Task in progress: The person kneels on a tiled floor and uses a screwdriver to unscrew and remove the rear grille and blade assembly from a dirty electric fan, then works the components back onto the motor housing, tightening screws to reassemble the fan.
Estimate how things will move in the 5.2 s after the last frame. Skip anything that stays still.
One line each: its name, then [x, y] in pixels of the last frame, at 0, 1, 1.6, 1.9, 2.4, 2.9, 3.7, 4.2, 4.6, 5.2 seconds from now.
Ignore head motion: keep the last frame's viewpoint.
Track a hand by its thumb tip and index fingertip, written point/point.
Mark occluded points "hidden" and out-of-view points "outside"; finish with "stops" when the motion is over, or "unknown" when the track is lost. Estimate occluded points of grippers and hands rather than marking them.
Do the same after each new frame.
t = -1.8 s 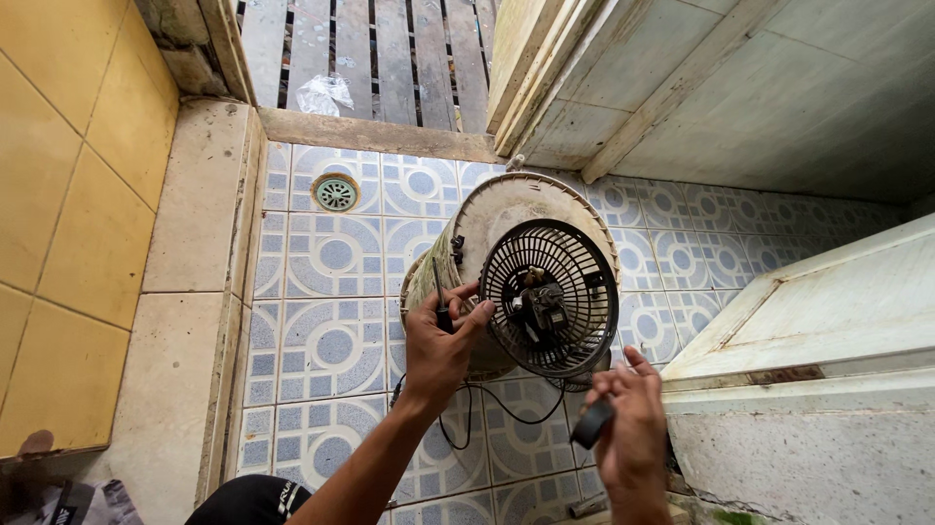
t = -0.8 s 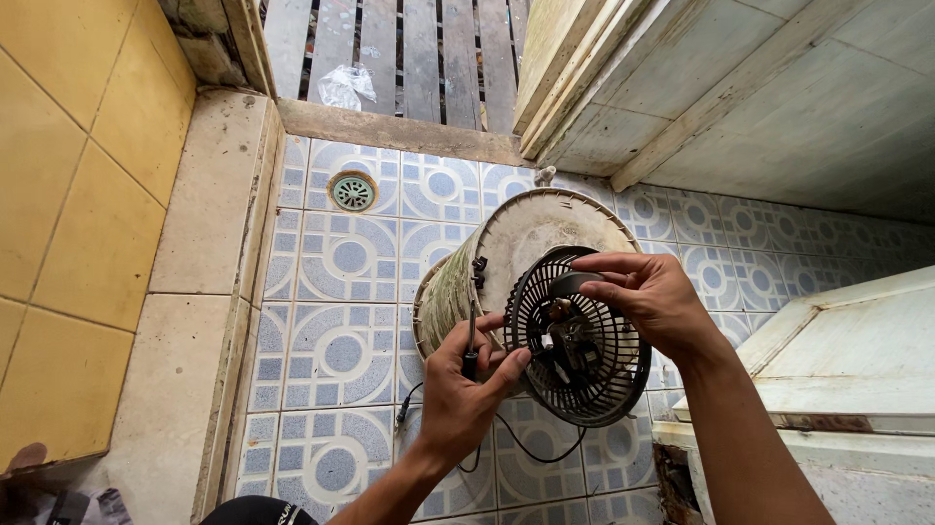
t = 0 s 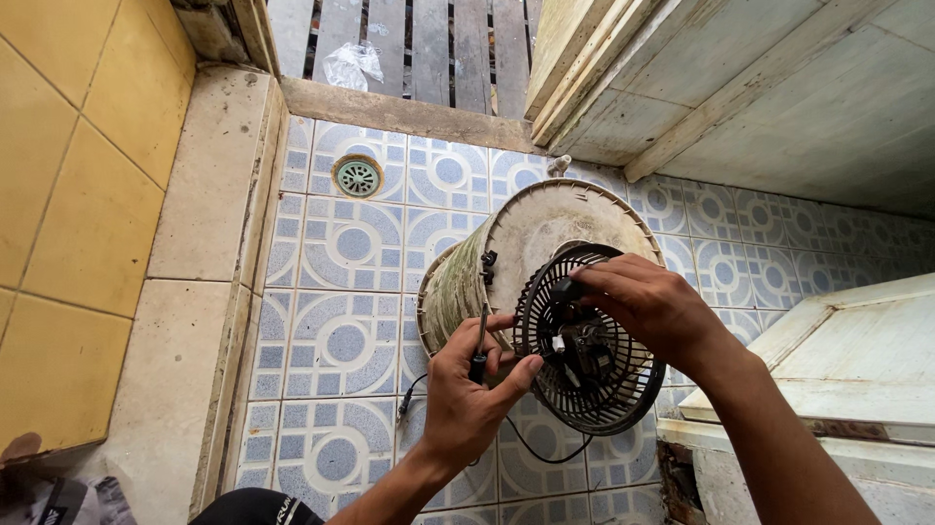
black-handled screwdriver: [479, 356] [482, 357] [486, 358] [488, 359] [493, 361] [497, 365] stops
curved black plastic motor cover: [570, 290] [572, 312] [569, 317] [570, 316] [578, 319] stops
left hand: [536, 359]/[518, 346] [542, 362]/[511, 370] [543, 369]/[497, 382] [546, 364]/[527, 333] [551, 367]/[530, 337] [556, 380]/[527, 372] [557, 380]/[517, 386] [556, 376]/[519, 386] [551, 368]/[508, 385] [554, 370]/[515, 387]
right hand: [589, 303]/[575, 274] [591, 324]/[573, 297] [586, 323]/[570, 304] [585, 317]/[574, 298] [590, 329]/[569, 301] [594, 341]/[584, 310] [588, 335]/[575, 308] [593, 330]/[573, 308] [617, 327]/[568, 306] [601, 398]/[578, 302]

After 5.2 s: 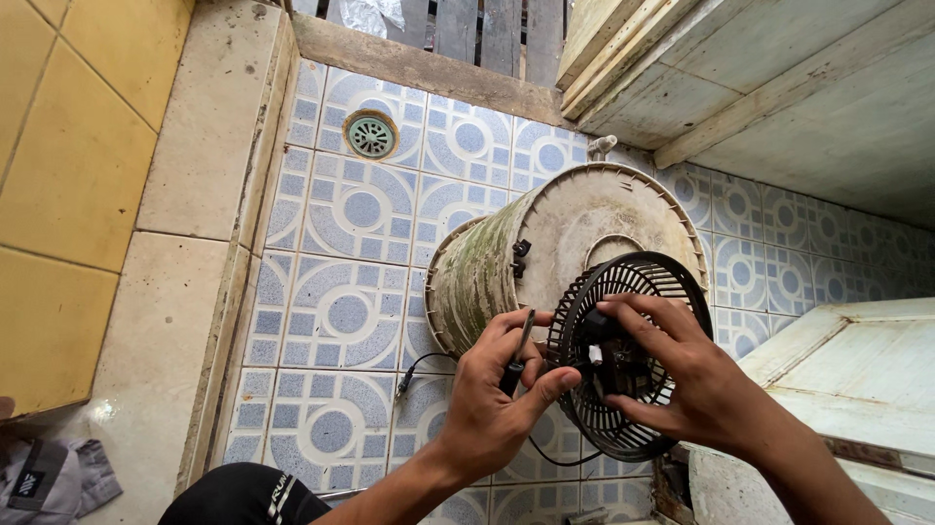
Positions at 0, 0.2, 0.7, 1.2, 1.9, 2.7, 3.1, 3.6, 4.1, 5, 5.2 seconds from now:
black fan grille with motor and cord: [630, 356] [630, 357] [626, 357] [631, 358] [631, 358] [611, 362] [571, 350] [557, 341] [562, 345] [552, 337] [557, 337]
black-handled screwdriver: [516, 365] [518, 369] [516, 374] [522, 374] [515, 375] [484, 342] [455, 305] [575, 309] [571, 291] [550, 289] [553, 291]
curved black plastic motor cover: [602, 325] [600, 327] [598, 330] [603, 326] [602, 330] [604, 326] [573, 315] [576, 317] [590, 323] [569, 307] [571, 308]
left hand: [575, 377]/[531, 389] [579, 385]/[532, 392] [577, 389]/[529, 399] [582, 387]/[535, 395] [578, 389]/[531, 396] [527, 340]/[504, 368] [495, 302]/[486, 313] [570, 314]/[565, 309] [573, 317]/[556, 306] [548, 304]/[532, 299] [548, 302]/[533, 296]
right hand: [615, 403]/[604, 303] [616, 403]/[600, 310] [611, 401]/[590, 313] [613, 398]/[601, 299] [620, 404]/[585, 317] [694, 355]/[697, 321] [638, 381]/[653, 333] [617, 384]/[631, 327] [622, 389]/[636, 329] [609, 350]/[617, 319] [589, 337]/[586, 305]

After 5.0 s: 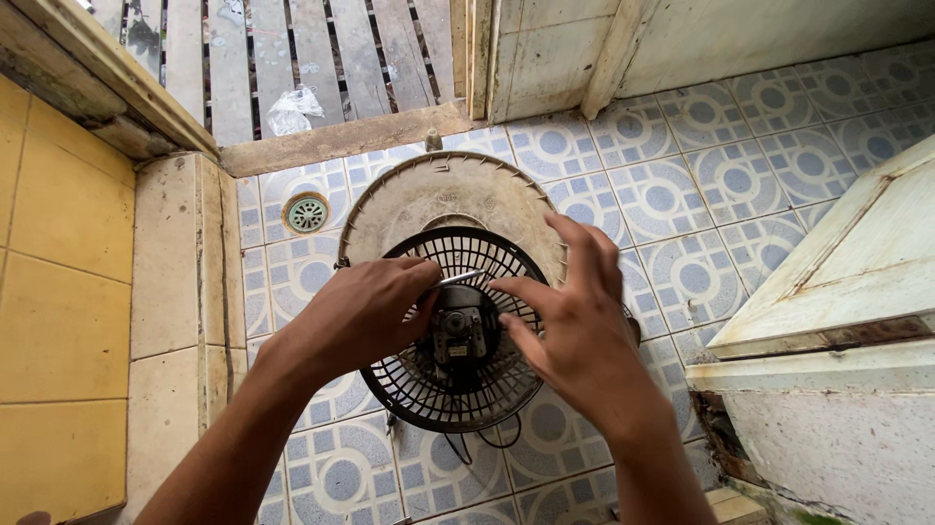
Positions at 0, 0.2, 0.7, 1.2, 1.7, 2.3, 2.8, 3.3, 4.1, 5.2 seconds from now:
black fan grille with motor and cord: [454, 330] [456, 328] [460, 332] [458, 334] [451, 335] [461, 337] [468, 335] [460, 264] [469, 256] [473, 254]
black-handled screwdriver: [435, 286] [437, 287] [443, 295] [442, 300] [433, 301] [441, 299] [337, 360] [339, 233] [356, 215] [365, 214]
curved black plastic motor cover: [462, 296] [461, 296] [464, 300] [463, 303] [455, 303] [467, 304] [485, 303] [484, 258] [499, 252] [501, 258]
left hand: [436, 301]/[423, 301] [435, 299]/[421, 299] [437, 297]/[419, 311] [432, 302]/[419, 309] [426, 308]/[414, 304] [432, 304]/[417, 308] [390, 354]/[359, 381] [372, 245]/[354, 249] [385, 229]/[366, 238] [391, 226]/[380, 238]
right hand: [501, 322]/[497, 290] [486, 317]/[477, 288] [480, 306]/[478, 285] [483, 312]/[481, 291] [506, 301]/[483, 294] [490, 312]/[487, 284] [504, 327]/[514, 312] [501, 325]/[507, 297] [500, 291]/[478, 227] [501, 293]/[484, 230]

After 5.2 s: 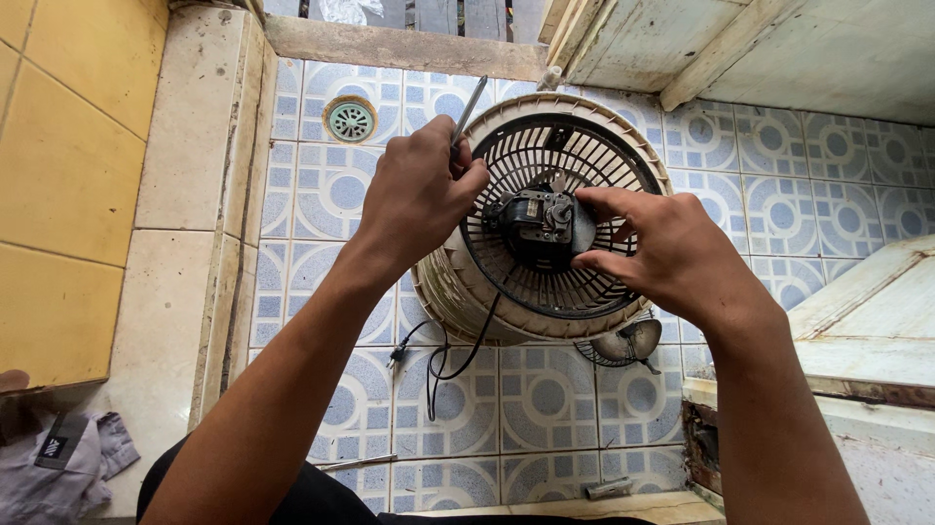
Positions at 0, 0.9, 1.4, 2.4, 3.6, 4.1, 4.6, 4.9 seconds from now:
black-handled screwdriver: [454, 140] [448, 142] [564, 386] [630, 395] [640, 231] [630, 237] [630, 241] [637, 241]
left hand: [479, 161]/[462, 171] [434, 158]/[465, 200] [569, 404]/[597, 364] [554, 437]/[570, 338] [542, 319]/[504, 195] [545, 319]/[507, 194] [545, 317]/[514, 203] [547, 315]/[513, 229]
right hand: [576, 266]/[575, 195] [642, 281]/[645, 257] [546, 428]/[550, 390] [661, 399]/[634, 380] [617, 241]/[624, 226] [610, 247]/[620, 228] [612, 252]/[636, 215] [622, 243]/[701, 208]

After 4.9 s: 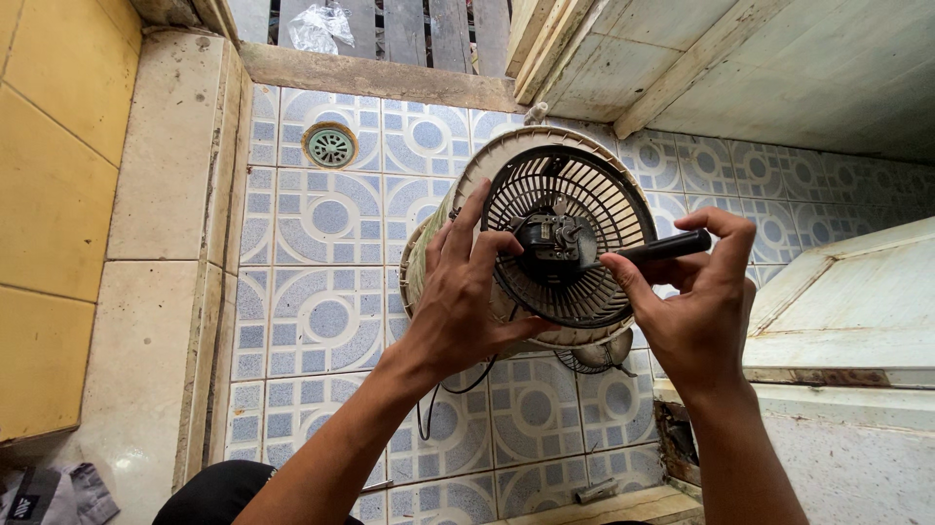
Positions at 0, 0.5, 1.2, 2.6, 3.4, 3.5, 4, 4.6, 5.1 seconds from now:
right hand: [614, 256]/[682, 223] [648, 258]/[668, 223] [655, 248]/[678, 238] [652, 244]/[683, 255] [669, 246]/[684, 241] [668, 243]/[683, 244] [660, 244]/[684, 248] [659, 253]/[682, 263] [659, 260]/[686, 275]

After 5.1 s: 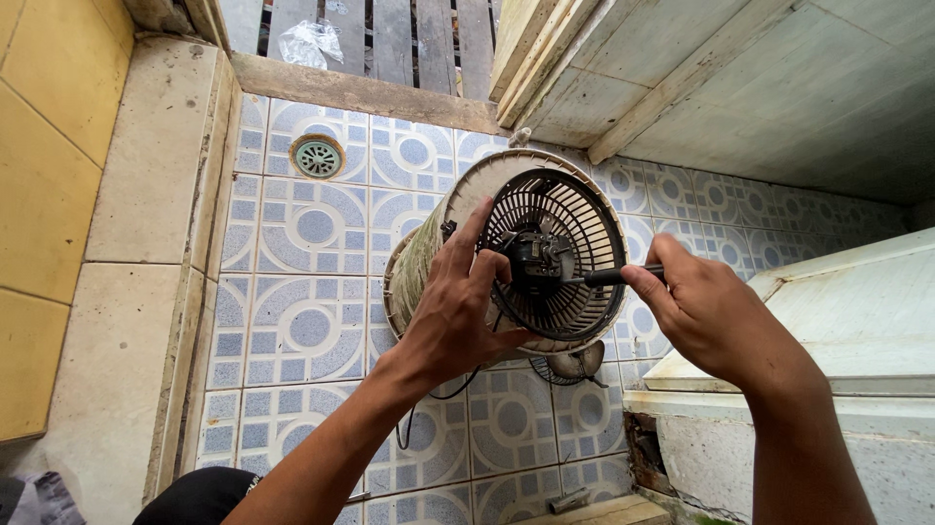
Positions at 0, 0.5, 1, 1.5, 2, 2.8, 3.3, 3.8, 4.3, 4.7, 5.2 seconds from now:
black fan grille with motor and cord: [551, 255] [550, 255] [551, 256] [553, 257] [554, 258] [555, 259] [550, 256] [545, 258] [559, 278] [559, 286] [547, 298]
black-handled screwdriver: [595, 279] [593, 279] [591, 277] [593, 280] [597, 282] [594, 280] [615, 279] [718, 321] [676, 303] [632, 302] [595, 308]
left hand: [538, 332]/[506, 273] [535, 334]/[506, 275] [534, 335]/[506, 273] [535, 336]/[505, 275] [538, 335]/[506, 275] [540, 337]/[509, 278] [529, 334]/[495, 282] [520, 329]/[486, 290] [537, 352]/[495, 325] [533, 359]/[492, 336] [524, 367]/[485, 338]
right hand: [631, 275]/[655, 289] [633, 280]/[656, 292] [617, 273]/[633, 260] [610, 274]/[642, 288] [620, 286]/[640, 275] [613, 278]/[641, 282] [655, 280]/[667, 293] [713, 358]/[686, 338] [599, 308]/[633, 321] [582, 289]/[610, 311] [564, 293]/[585, 295]

